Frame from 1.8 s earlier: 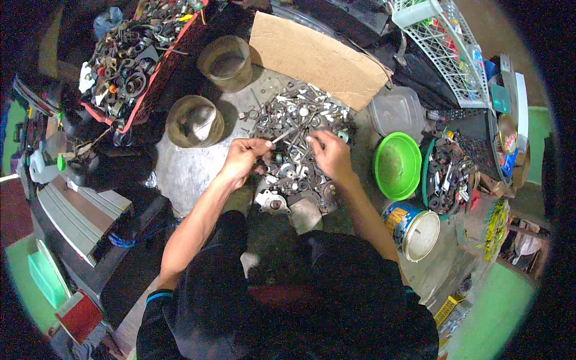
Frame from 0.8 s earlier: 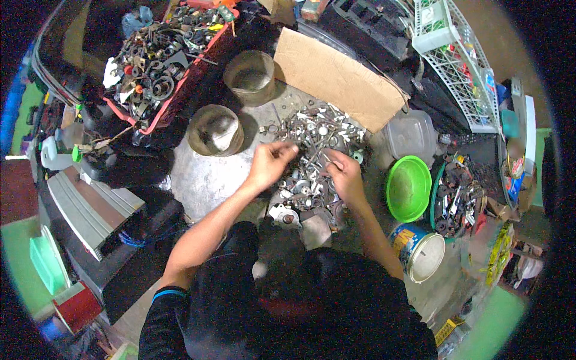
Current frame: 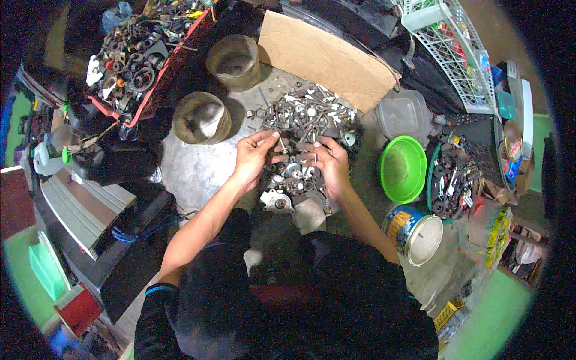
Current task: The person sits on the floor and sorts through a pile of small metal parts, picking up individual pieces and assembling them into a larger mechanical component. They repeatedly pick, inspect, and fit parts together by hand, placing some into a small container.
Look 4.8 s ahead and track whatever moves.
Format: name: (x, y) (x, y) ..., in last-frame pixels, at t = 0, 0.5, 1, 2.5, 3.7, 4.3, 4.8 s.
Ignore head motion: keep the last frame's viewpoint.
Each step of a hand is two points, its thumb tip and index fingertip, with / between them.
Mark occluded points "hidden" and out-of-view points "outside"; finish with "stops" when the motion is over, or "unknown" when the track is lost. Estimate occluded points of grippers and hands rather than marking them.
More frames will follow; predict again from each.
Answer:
steel bolt: (282, 143) (232, 66) hidden hidden hidden hidden hidden
thin steel bolt: (316, 153) (306, 147) (294, 153) hidden hidden hidden hidden
handful of bolts: hidden hidden hidden hidden (292, 141) (259, 96) (226, 73)
silver bolt: hidden hidden hidden hidden hidden (278, 101) (237, 59)
left hand: (276, 135)/(280, 138) (234, 73)/(226, 67) (287, 151)/(288, 148) (301, 148)/(295, 136) (291, 144)/(298, 142) (261, 99)/(263, 95) (230, 78)/(235, 73)
right hand: (315, 144)/(310, 141) (307, 158)/(308, 146) (298, 160)/(301, 151) (326, 137)/(314, 121) (317, 141)/(320, 129) (273, 104)/(270, 95) (240, 68)/(240, 62)

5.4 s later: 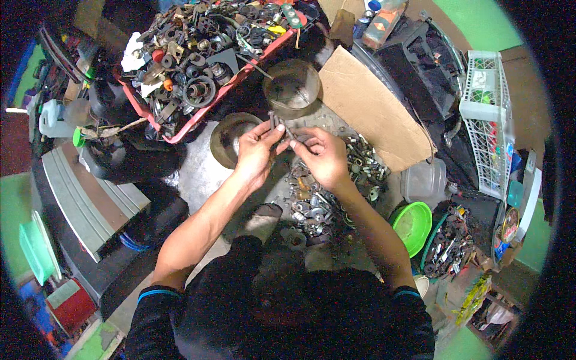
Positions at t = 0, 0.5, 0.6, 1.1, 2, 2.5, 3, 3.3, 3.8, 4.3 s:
handful of bolts: (274, 121) (270, 124) (272, 118) (279, 112) (286, 143) (275, 128) hidden hidden hidden hidden
slender steel bolt: (288, 131) (300, 112) (301, 95) hidden hidden hidden hidden hidden hidden hidden
left hand: (279, 126)/(283, 123) (275, 128)/(281, 126) (275, 121)/(281, 120) (282, 120)/(287, 116) (288, 147)/(289, 142) (277, 131)/(276, 126) (270, 128)/(269, 122) (280, 189)/(282, 181) (297, 198)/(294, 173) (318, 210)/(326, 196)
right hand: (294, 144)/(298, 132) (306, 121)/(305, 118) (306, 106)/(305, 102) (300, 118)/(300, 113) (307, 106)/(310, 102) (301, 103)/(304, 97) (303, 105)/(307, 96) (300, 144)/(296, 134) (312, 183)/(304, 167) (333, 215)/(336, 197)

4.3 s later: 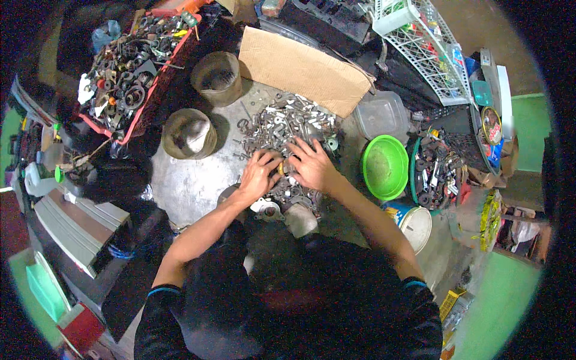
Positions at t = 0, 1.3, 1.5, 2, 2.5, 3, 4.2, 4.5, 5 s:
left hand: (279, 175)/(280, 159) (258, 146)/(254, 135) (258, 151)/(255, 145) (259, 152)/(254, 145) (262, 154)/(257, 148) (252, 143)/(244, 137) (268, 153)/(266, 146) (277, 160)/(262, 142) (276, 160)/(266, 139)
right hand: (294, 175)/(290, 157) (303, 180)/(303, 171) (301, 180)/(301, 170) (300, 177)/(300, 169) (300, 175)/(300, 168) (303, 174)/(302, 168) stops

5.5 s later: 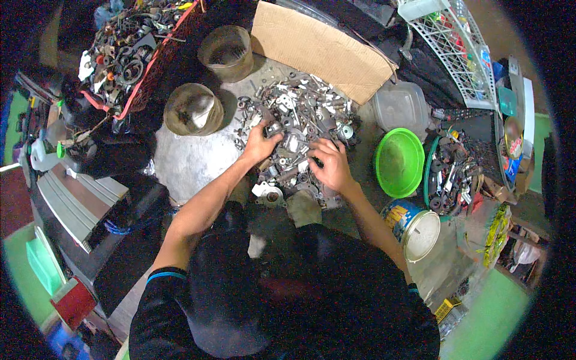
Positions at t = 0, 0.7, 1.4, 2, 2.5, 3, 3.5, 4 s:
clump of metal nuts and parts: hidden (282, 131) (259, 68) (69, 114) (108, 191) (151, 215) (154, 217) (133, 198)
left hand: (282, 135)/(274, 124) (275, 112)/(293, 114) outside/(291, 29) unknown
right hand: (312, 161)/(312, 155) (318, 144)/(318, 133) (385, 154)/(383, 120) (277, 315)/(268, 265) (282, 319)/(286, 289) (238, 316)/(237, 299) (179, 241)/(157, 226) (184, 102)/(189, 79)

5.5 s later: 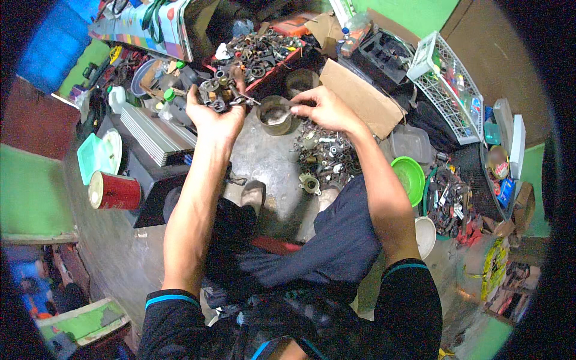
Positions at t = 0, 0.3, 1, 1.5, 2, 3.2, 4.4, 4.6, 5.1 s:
clump of metal nuts and parts: (220, 92) (237, 94) (232, 93) (226, 97) (234, 97) (247, 108) (247, 111) (237, 109) (223, 108)
long thin bolt: hidden hidden hidden (246, 100) (258, 89) (306, 83) hidden hidden hidden
left hand: (193, 87)/(217, 71) (214, 85)/(234, 75) (212, 86)/(232, 74) (206, 88)/(227, 75) (221, 84)/(240, 79) (236, 90)/(251, 92) (234, 92)/(251, 93) (221, 92)/(238, 92) (209, 93)/(227, 91)
right hand: (292, 110)/(291, 105) (309, 102)/(313, 96) (282, 78)/(283, 75) (255, 107)/(257, 100) (278, 91)/(273, 86) (313, 85)/(313, 82) (272, 86)/(270, 83) (280, 85)/(281, 82) (274, 83)/(273, 78)

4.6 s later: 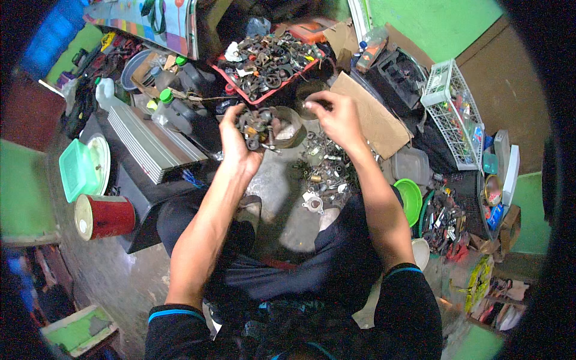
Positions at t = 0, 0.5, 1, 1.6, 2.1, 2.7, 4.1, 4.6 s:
round dirty container with shiny bottom: (286, 127) (286, 127) (286, 127) (286, 127) (286, 127) (278, 125) (254, 156) (254, 156)
round dirty container of bolts: (311, 97) (311, 97) (311, 97) (311, 97) (311, 97) (311, 97) (292, 119) (285, 136)
clump of metal nuts and parts: (256, 128) (239, 125) (248, 126) (237, 128) (225, 127) (221, 128) (208, 129) (207, 128)
short steel bolt: hidden hidden hidden (255, 127) (295, 103) hidden hidden hidden
left hand: (239, 106)/(259, 108) (223, 105)/(244, 104) (226, 106)/(248, 106) (216, 115)/(235, 111) (207, 118)/(224, 113) (201, 119)/(221, 111) (189, 124)/(209, 114) (186, 122)/(203, 112)
right hand: (308, 106)/(309, 102) (294, 98)/(293, 91) (279, 143)/(281, 127) (262, 133)/(263, 125) (288, 106)/(290, 101) (295, 134)/(292, 127) (302, 136)/(303, 135) (307, 138)/(307, 136)

